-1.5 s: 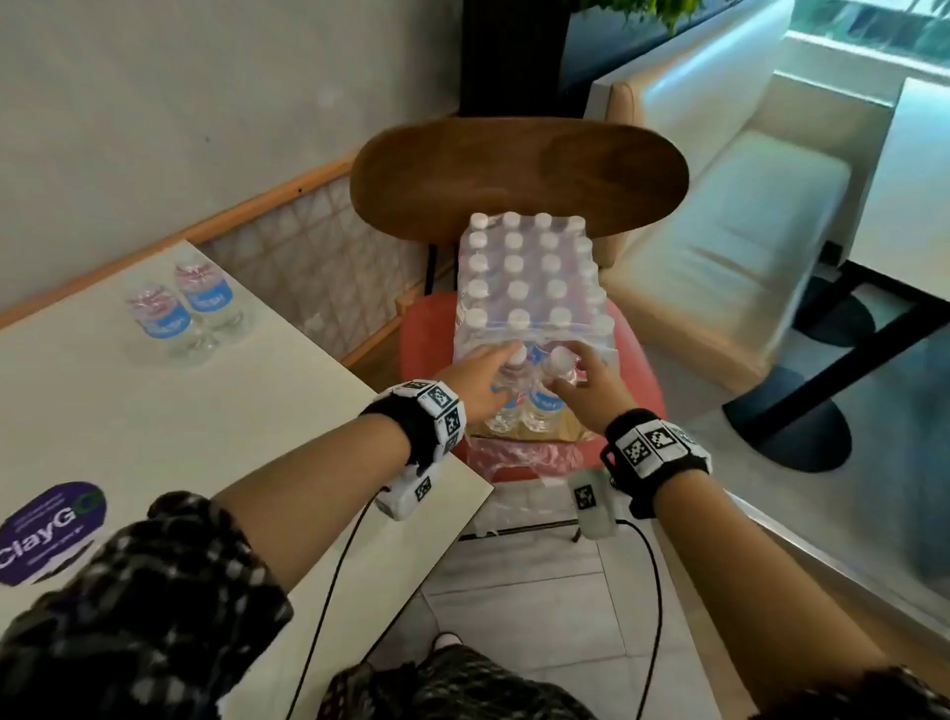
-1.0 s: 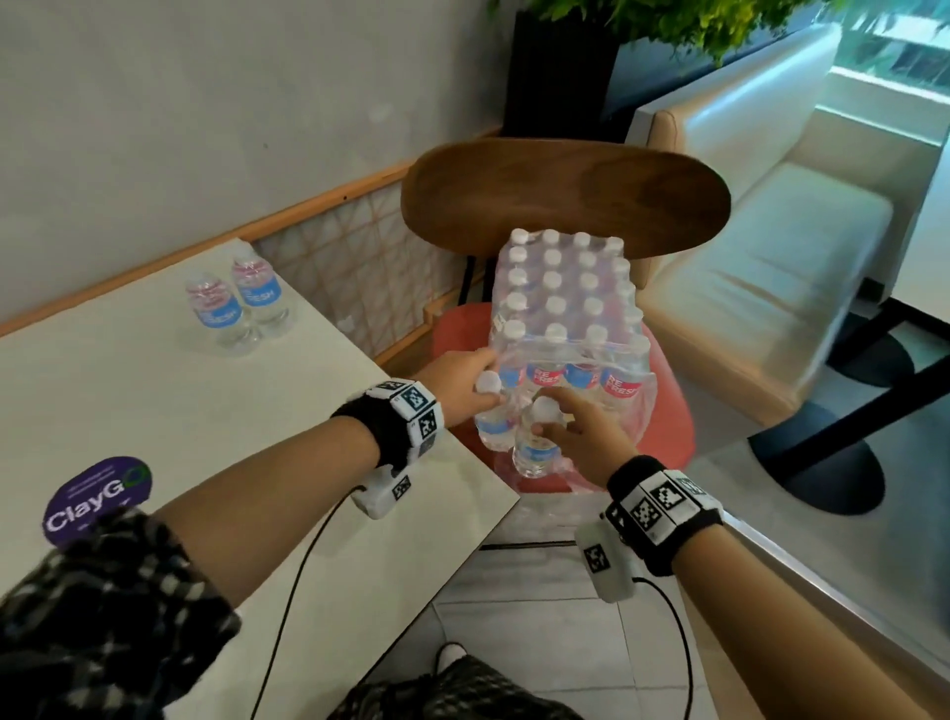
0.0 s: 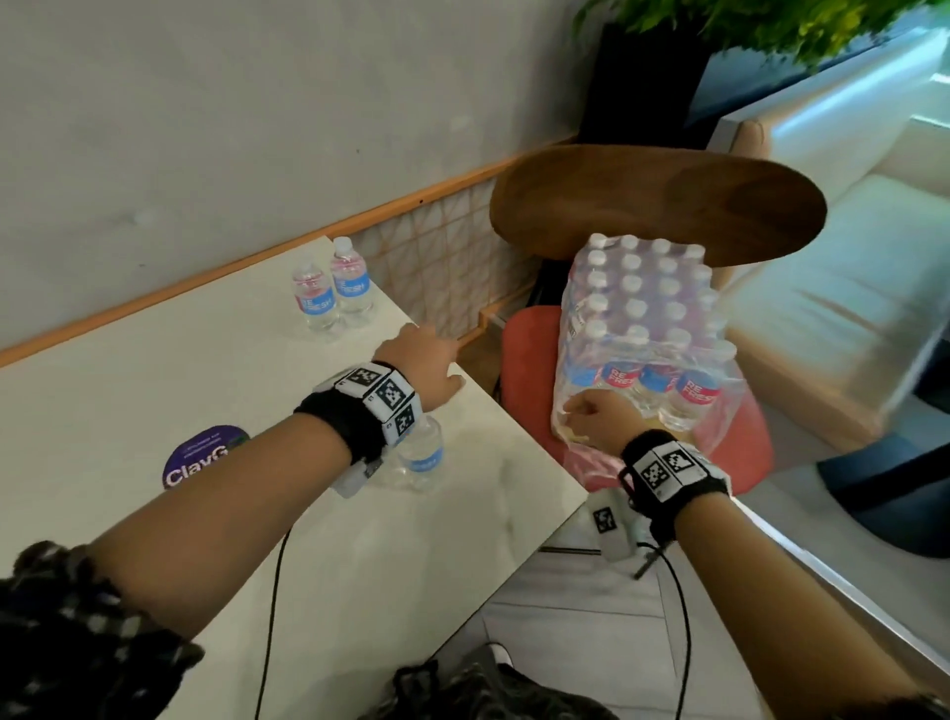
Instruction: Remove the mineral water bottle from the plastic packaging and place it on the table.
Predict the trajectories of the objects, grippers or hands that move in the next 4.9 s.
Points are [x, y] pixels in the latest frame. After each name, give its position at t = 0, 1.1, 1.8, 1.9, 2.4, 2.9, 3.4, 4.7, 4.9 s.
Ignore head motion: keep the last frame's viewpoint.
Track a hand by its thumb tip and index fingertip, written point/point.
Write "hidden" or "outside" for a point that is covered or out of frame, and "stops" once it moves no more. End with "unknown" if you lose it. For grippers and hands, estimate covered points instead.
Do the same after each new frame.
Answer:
small water bottle: hidden [629, 389] [552, 419] [515, 413] [442, 409] [438, 399] [435, 389] stops
small water bottle: hidden hidden [633, 383] [623, 392] [458, 461] stops
small water bottle: hidden hidden [589, 371] [589, 371] [589, 371] [589, 371] [590, 385] [579, 408] [572, 408]
small water bottle: hidden hidden [712, 382] [712, 382] [712, 382] [712, 382] [712, 382] [670, 410] [623, 422]
left hand: [463, 372]/[449, 355] [629, 422]/[637, 360] [561, 416]/[567, 392] [526, 410]/[534, 386] [433, 397]/[449, 377] [560, 387]/[567, 372] [592, 390]/[598, 349] [581, 397]/[580, 371] [575, 384]/[570, 360]
right hand: [564, 419]/[564, 412] [616, 388]/[616, 379] [629, 364]/[639, 376] [621, 378]/[630, 362] [461, 450]/[458, 418] [587, 401]/[590, 397] [598, 355]/[602, 358] [672, 383]/[684, 386] [611, 424]/[634, 404]

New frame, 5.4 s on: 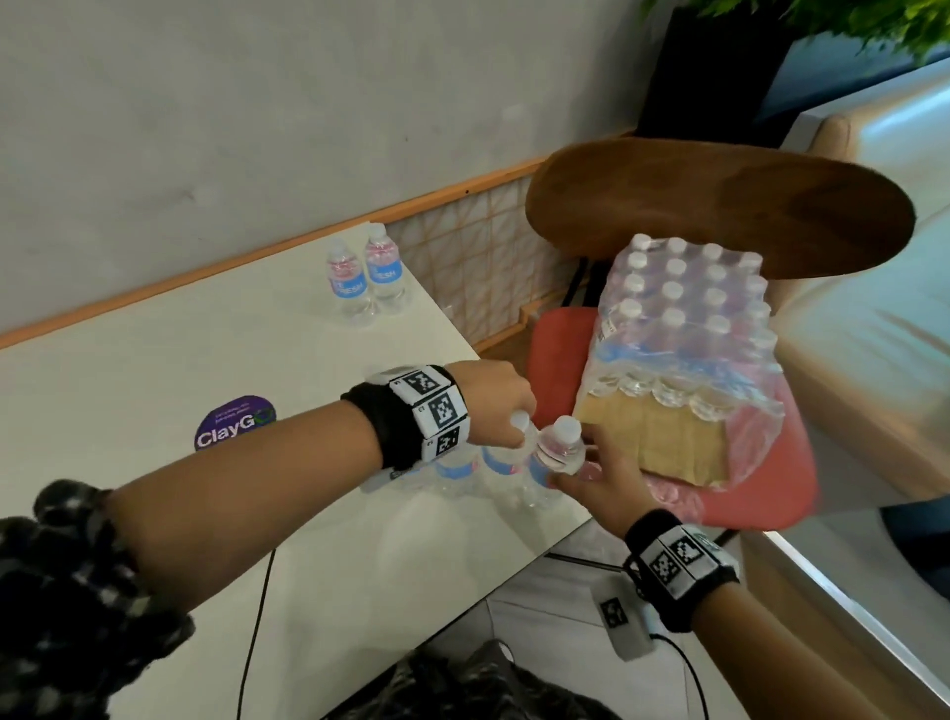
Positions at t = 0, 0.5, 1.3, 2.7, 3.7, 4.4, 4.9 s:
small water bottle: [505, 453] [467, 495] [406, 474] stops
small water bottle: [552, 460] [512, 446] [457, 445] hidden hidden [425, 440] [425, 440]
small water bottle: hidden hidden hidden hidden [624, 399] [516, 413] [496, 414]
small water bottle: hidden hidden hidden hidden [673, 368] [534, 462] [452, 470]
left hand: [521, 431]/[517, 420] [471, 480]/[476, 476] [432, 375]/[458, 344] [610, 394]/[621, 360] [613, 392]/[627, 384] [514, 389]/[528, 381] [498, 412]/[515, 393]
right hand: [543, 479]/[564, 431] [499, 472]/[515, 420] [424, 506]/[453, 421] [656, 348]/[680, 331] [676, 389]/[681, 360] [540, 458]/[548, 431] [458, 472]/[464, 440]

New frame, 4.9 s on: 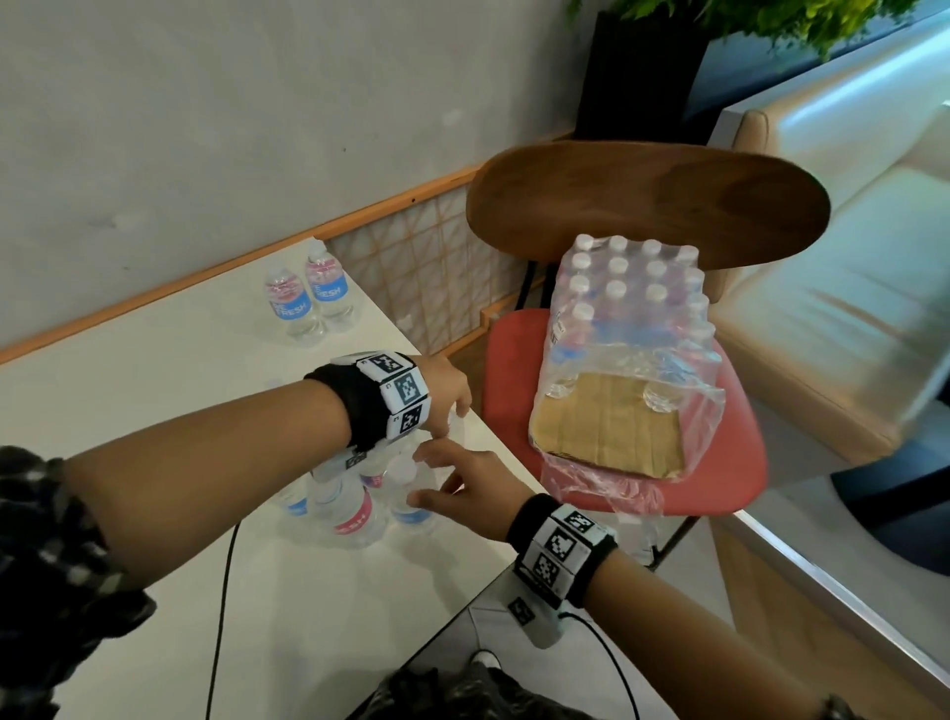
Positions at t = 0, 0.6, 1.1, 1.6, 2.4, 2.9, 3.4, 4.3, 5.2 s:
small water bottle: [295, 500] [295, 500] [295, 500] [295, 500] [295, 500] [295, 500] [295, 500] hidden [62, 598]
small water bottle: [349, 508] hidden hidden hidden hidden hidden hidden [305, 527] [98, 574]
small water bottle: [411, 490] [416, 511] [416, 511] [416, 511] [416, 511] hidden hidden [374, 504] [129, 596]
small water bottle: hidden hidden hidden [569, 420] [538, 434] [435, 543] [420, 547] [404, 550] [201, 626]
small water bottle: hidden hidden hidden hidden [596, 423] [502, 468] [495, 466] [500, 459] [500, 459]
left hand: [450, 428]/[467, 406] [567, 408]/[568, 358] [576, 391]/[598, 347] [578, 404]/[571, 398] [540, 413]/[545, 413] [435, 514]/[457, 515] [426, 532]/[434, 474] [341, 511]/[344, 465] [151, 525]/[147, 498]
right hand: [411, 495]/[417, 461] [563, 349]/[588, 319] [577, 368]/[589, 356] [645, 367]/[663, 382] [578, 422]/[597, 394] [464, 503]/[477, 452] [465, 493]/[486, 429] [377, 497]/[407, 444] [166, 558]/[196, 514]

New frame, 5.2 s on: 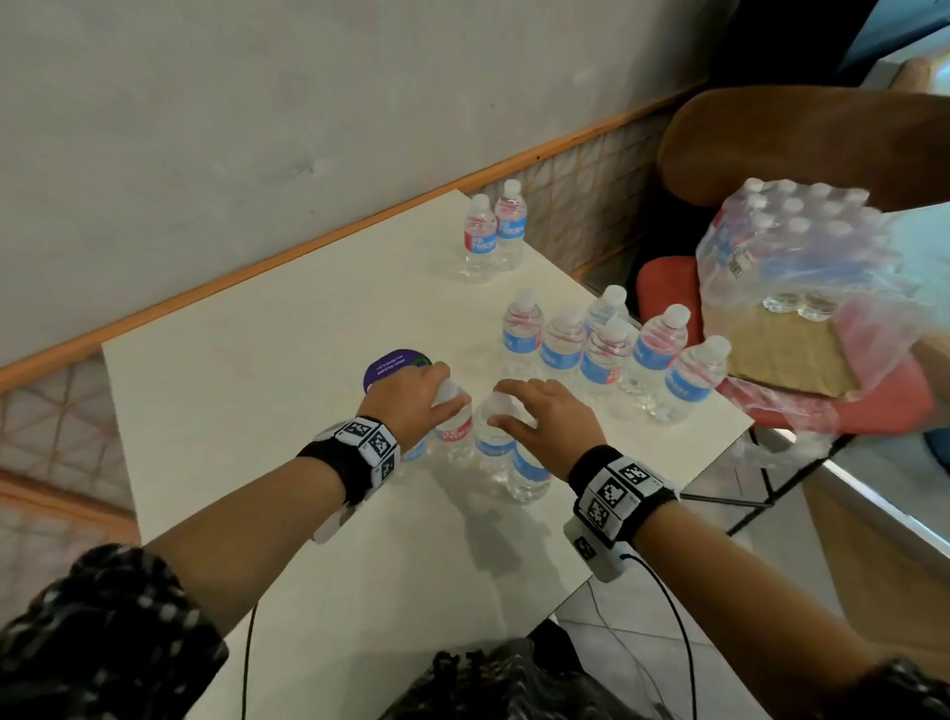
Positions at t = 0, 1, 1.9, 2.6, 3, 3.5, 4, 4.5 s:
small water bottle: [414, 442] [393, 452] hidden hidden hidden [351, 461] stops
small water bottle: [453, 420] [428, 421] hidden hidden hidden hidden hidden hidden
small water bottle: [604, 358] [604, 358] [604, 358] [604, 358] [604, 375] [509, 434] [461, 468] [331, 511]
small water bottle: [494, 432] [449, 426] stops
small water bottle: [527, 468] [473, 473] [414, 460] hidden hidden [398, 462] stops
small water bottle: [690, 379] [690, 379] [690, 379] [690, 379] [683, 380] [553, 425] [502, 444] [473, 452]
left hand: [464, 394]/[442, 378] [431, 385]/[435, 371] [425, 460]/[449, 411] [599, 369]/[620, 330] [620, 369]/[603, 356] [499, 425]/[520, 406] [464, 460]/[468, 382] [423, 421]/[415, 361]
right hand: [492, 415]/[497, 387] [470, 464]/[456, 464] [435, 466]/[449, 422] [660, 407]/[697, 401] [670, 377]/[700, 364] [539, 434]/[561, 403] [482, 474]/[506, 417] [446, 487]/[470, 422]

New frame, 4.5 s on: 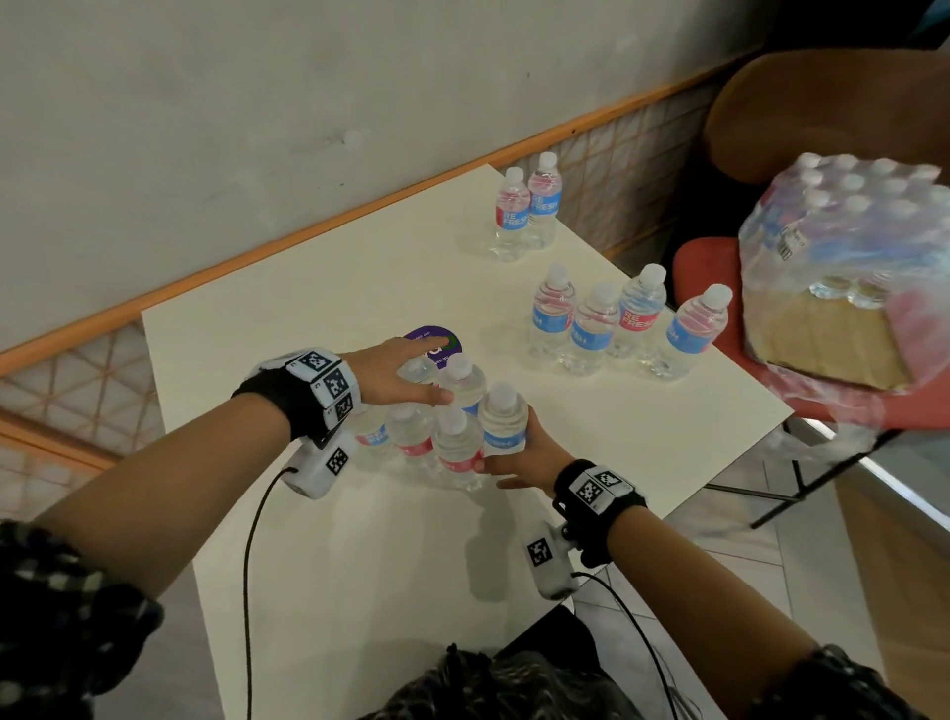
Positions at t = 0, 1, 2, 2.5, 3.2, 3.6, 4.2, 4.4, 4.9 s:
small water bottle: [552, 312] [552, 312] [552, 312] [554, 313] [482, 396] [442, 423] [434, 429] [434, 440] [407, 455]
small water bottle: [592, 330] [592, 330] [592, 330] [592, 326] [519, 434] [473, 460] [456, 468] [420, 482] [370, 493]
small water bottle: [462, 387] [462, 387] [410, 414] [409, 416] [409, 416] [409, 416] hidden hidden hidden
small water bottle: [503, 428] [397, 451] [397, 451] [397, 451] [397, 451] [397, 451] [397, 451] [397, 451] hidden
left hand: [453, 396]/[446, 336] [431, 375]/[430, 330] [414, 398]/[428, 382] [568, 306]/[571, 257] [485, 370]/[503, 365] [440, 408]/[462, 399] [444, 425]/[464, 412] [432, 434]/[457, 424] [395, 449]/[429, 445]
right hand: [473, 462]/[498, 399] [440, 473]/[472, 407] [439, 468]/[440, 446] [586, 310]/[615, 279] [513, 427]/[514, 398] [471, 467]/[467, 425] [475, 449]/[469, 477] [438, 465]/[434, 493] [384, 479]/[389, 503]

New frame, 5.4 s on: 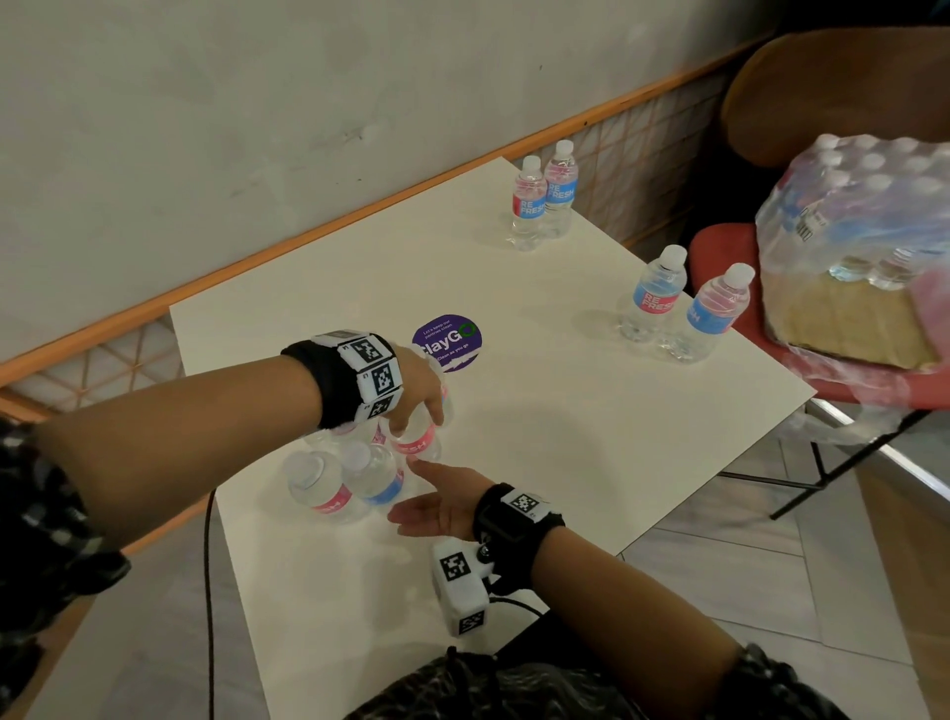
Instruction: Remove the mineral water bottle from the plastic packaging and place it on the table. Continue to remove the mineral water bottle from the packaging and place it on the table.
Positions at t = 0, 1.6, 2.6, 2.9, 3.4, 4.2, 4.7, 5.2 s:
small water bottle: [655, 294] [610, 341] [483, 431] [442, 472] [427, 466] [427, 466] hidden hidden
small water bottle: [712, 312] [663, 348] [535, 409] [481, 403] [449, 423] [449, 423] hidden hidden
left hand: [406, 427]/[449, 410] [621, 322]/[629, 310] [472, 425]/[500, 428] [421, 462]/[450, 468] [487, 403]/[509, 377] [524, 388]/[525, 361] [749, 336]/[753, 313] [860, 261]/[857, 211]
right hand: [406, 460]/[411, 479] [683, 348]/[653, 354] [525, 445]/[539, 390] [476, 437]/[486, 385] [468, 490]/[472, 467] [523, 448]/[532, 434] [781, 384]/[782, 378] [870, 257]/[870, 245]

